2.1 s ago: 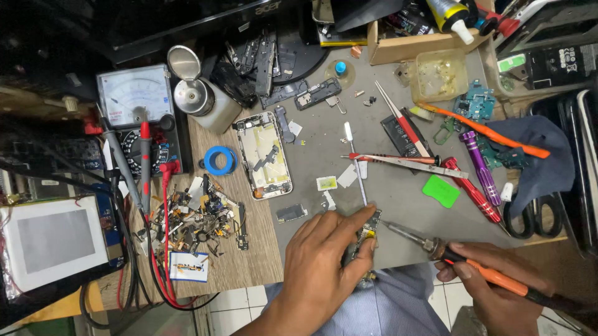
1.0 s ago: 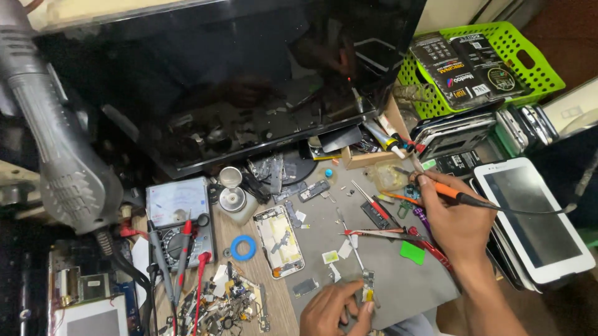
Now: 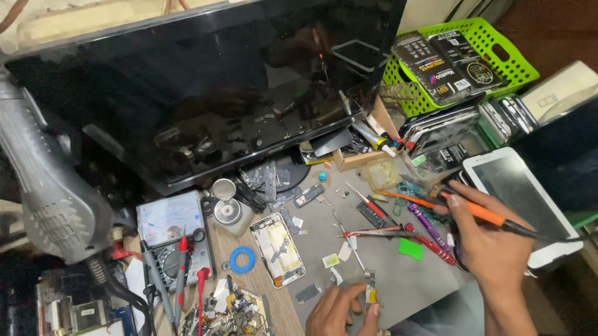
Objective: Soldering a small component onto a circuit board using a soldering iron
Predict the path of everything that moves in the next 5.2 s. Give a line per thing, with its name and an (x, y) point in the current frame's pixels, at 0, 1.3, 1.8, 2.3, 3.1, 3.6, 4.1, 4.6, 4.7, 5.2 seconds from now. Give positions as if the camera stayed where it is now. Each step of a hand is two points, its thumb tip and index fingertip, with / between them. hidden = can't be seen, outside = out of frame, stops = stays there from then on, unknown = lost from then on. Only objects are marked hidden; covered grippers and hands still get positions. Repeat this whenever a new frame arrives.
orange-handled soldering iron: (462, 204) (449, 296) (446, 305) (446, 306) stops
left hand: (376, 303)/(367, 288) (380, 304)/(369, 280) stops
right hand: (452, 194)/(453, 182) (438, 298)/(438, 284) (432, 305)/(436, 293) (431, 307)/(434, 298) (431, 309)/(434, 298) (431, 306)/(434, 299) (432, 308)/(435, 298) stops

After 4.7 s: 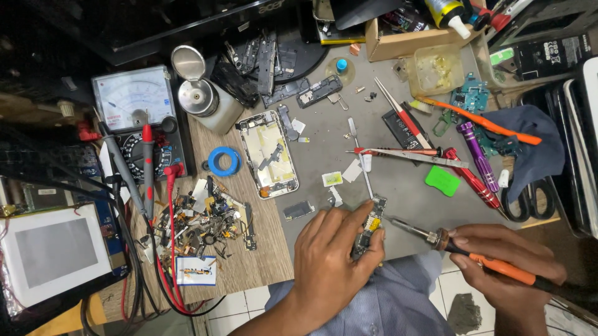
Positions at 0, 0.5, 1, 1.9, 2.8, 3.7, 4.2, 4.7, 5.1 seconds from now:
right hand: (449, 251)/(458, 238) (450, 251)/(458, 239) (449, 254)/(459, 243) (453, 251)/(462, 241) (450, 254)/(461, 242) (448, 250)/(460, 238) (462, 246)/(468, 241) (452, 248)/(461, 239) (461, 243)/(472, 239)

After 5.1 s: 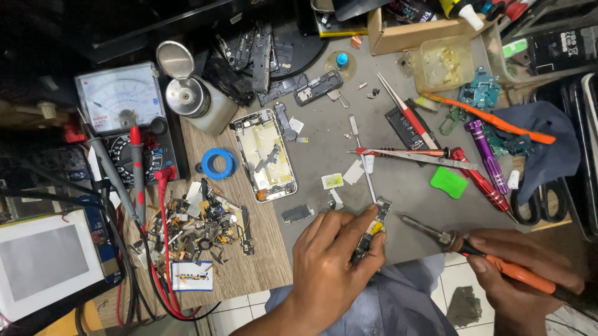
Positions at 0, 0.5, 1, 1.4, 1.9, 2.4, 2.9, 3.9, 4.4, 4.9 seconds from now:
orange-handled soldering iron: (486, 258) (523, 261) (498, 258) (484, 268) (477, 265) stops
narrow phone circuit board with yellow patch: (374, 229) (391, 222) (377, 224) stops
left hand: (379, 232)/(375, 209) (385, 243)/(388, 228) (383, 234)/(376, 208) (387, 233)/(381, 215) (383, 231)/(378, 219) (385, 230)/(379, 219) (384, 229)/(379, 219) (385, 230)/(379, 217) (386, 231)/(380, 220) (386, 230)/(380, 215)
right hand: (467, 246)/(479, 242) (519, 263)/(515, 246) (483, 256)/(492, 244) (465, 264)/(468, 253) (456, 255)/(467, 248) (456, 259)/(462, 249) (457, 262)/(465, 244) (457, 265)/(464, 246) (457, 264)/(463, 247) (456, 259)/(465, 247)

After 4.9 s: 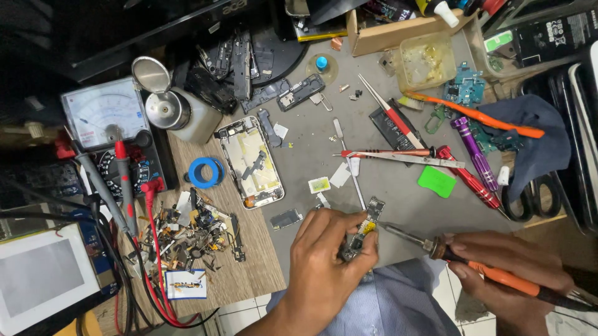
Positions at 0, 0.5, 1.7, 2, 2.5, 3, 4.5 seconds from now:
orange-handled soldering iron: (467, 263) (466, 264) (465, 264) (465, 264) (466, 265) (467, 265) (497, 251)
left hand: (372, 233)/(365, 218) (371, 233)/(365, 217) (373, 233)/(365, 216) (372, 234)/(366, 217) (372, 234)/(365, 218) (371, 233)/(364, 217) (379, 246)/(362, 220)
right hand: (445, 259)/(454, 247) (445, 266)/(451, 248) (444, 263)/(450, 246) (447, 270)/(452, 249) (452, 282)/(447, 250) (448, 266)/(454, 248) (486, 249)/(489, 232)

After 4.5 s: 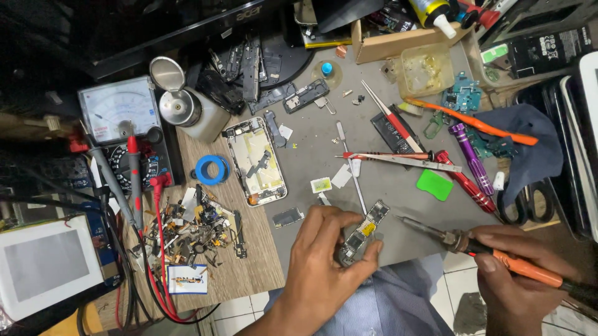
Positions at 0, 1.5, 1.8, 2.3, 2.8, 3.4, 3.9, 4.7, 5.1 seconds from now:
orange-handled soldering iron: (491, 253) (476, 243) (499, 243) (489, 246) (497, 259) (485, 258) (477, 257) (470, 258) (471, 260)
narrow phone circuit board with yellow patch: (363, 231) (355, 237) (359, 229) (368, 230) (377, 233) (377, 232) (360, 229) stops
left hand: (377, 245)/(361, 219) (359, 244)/(360, 231) (368, 248)/(383, 229) (401, 256)/(340, 197) (397, 271)/(369, 198) (395, 270)/(372, 197) (377, 266)/(356, 196) stops
right hand: (481, 251)/(484, 235) (469, 237)/(469, 225) (497, 241)/(491, 224) (480, 250)/(477, 231) (487, 261)/(485, 244) (469, 258)/(470, 247) (467, 263)/(458, 241) (456, 255)/(457, 242) (464, 271)/(452, 243)

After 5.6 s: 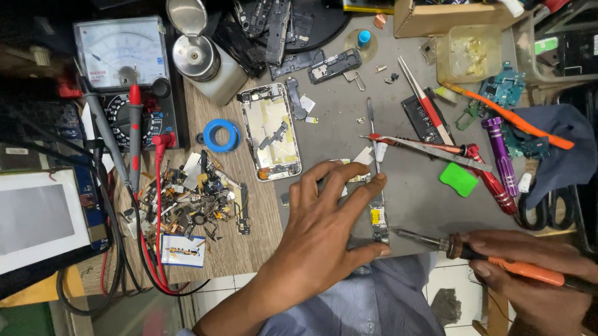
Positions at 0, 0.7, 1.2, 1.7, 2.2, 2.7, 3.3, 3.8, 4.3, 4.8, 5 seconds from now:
right hand: (475, 265)/(464, 237) (475, 264)/(471, 242) (476, 262)/(469, 245) (471, 267)/(467, 250) (469, 268)/(469, 246) (471, 263)/(475, 243) (469, 262)/(473, 248) stops

